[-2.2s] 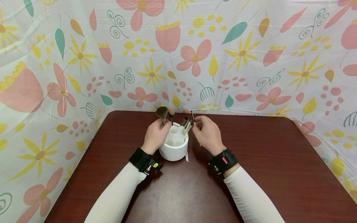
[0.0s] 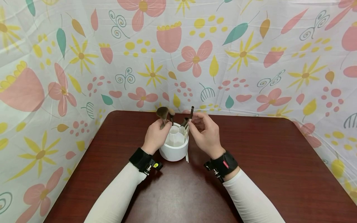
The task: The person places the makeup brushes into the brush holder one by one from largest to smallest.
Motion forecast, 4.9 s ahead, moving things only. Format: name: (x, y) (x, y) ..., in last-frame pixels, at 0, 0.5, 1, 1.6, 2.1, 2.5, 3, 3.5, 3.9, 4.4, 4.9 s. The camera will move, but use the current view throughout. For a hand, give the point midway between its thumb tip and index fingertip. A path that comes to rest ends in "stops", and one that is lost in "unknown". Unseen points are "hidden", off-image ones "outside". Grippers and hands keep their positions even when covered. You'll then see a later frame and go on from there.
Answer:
small makeup brush with black tip: (190, 123) (187, 130) stops
right hand: (196, 120) (193, 122) (201, 118) (204, 117) (201, 120) (197, 125) (196, 130) (195, 134) (195, 137) (194, 142) (194, 144)

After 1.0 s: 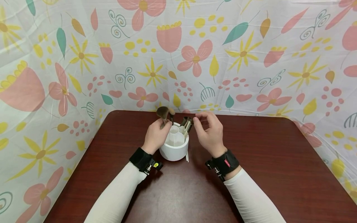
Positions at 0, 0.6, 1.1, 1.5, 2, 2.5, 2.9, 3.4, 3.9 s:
right hand: (201, 118) (205, 116) (201, 120) (197, 125) (196, 130) (195, 133) (195, 137) (194, 141) (194, 144)

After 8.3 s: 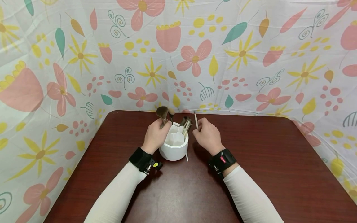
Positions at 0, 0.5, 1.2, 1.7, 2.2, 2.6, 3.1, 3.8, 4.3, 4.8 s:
thin cream makeup brush with brown tip: (197, 127) (198, 123) (198, 118) (197, 117) (193, 119) (189, 122) (187, 136) stops
right hand: (203, 127) (204, 122) (204, 117) (202, 117) (199, 120) (195, 121) (195, 121) (202, 117) (206, 115) (206, 117)

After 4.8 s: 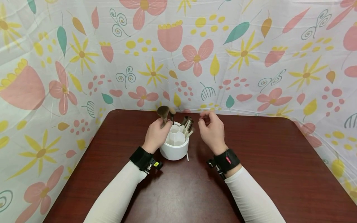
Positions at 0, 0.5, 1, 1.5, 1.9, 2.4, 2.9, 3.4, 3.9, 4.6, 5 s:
thin white makeup brush with pale tip: (187, 156) (187, 156) (187, 156) (187, 156) (187, 158) (190, 152) (194, 142) (194, 141) (195, 141) stops
right hand: (207, 117) (199, 126) (195, 137) (188, 144) (188, 146) (191, 144) (200, 142) (199, 141) (200, 142) (201, 142) (201, 138)

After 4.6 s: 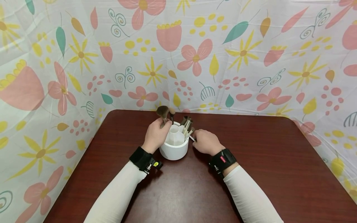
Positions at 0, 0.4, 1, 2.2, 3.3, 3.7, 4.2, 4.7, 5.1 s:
thin white makeup brush with pale tip: (194, 140) (195, 138) (196, 135) (195, 128) (199, 117) (198, 115) (196, 116) (191, 119) (188, 135)
right hand: (201, 142) (200, 138) (199, 133) (199, 127) (205, 117) (204, 116) (202, 116) (197, 119) (196, 119)

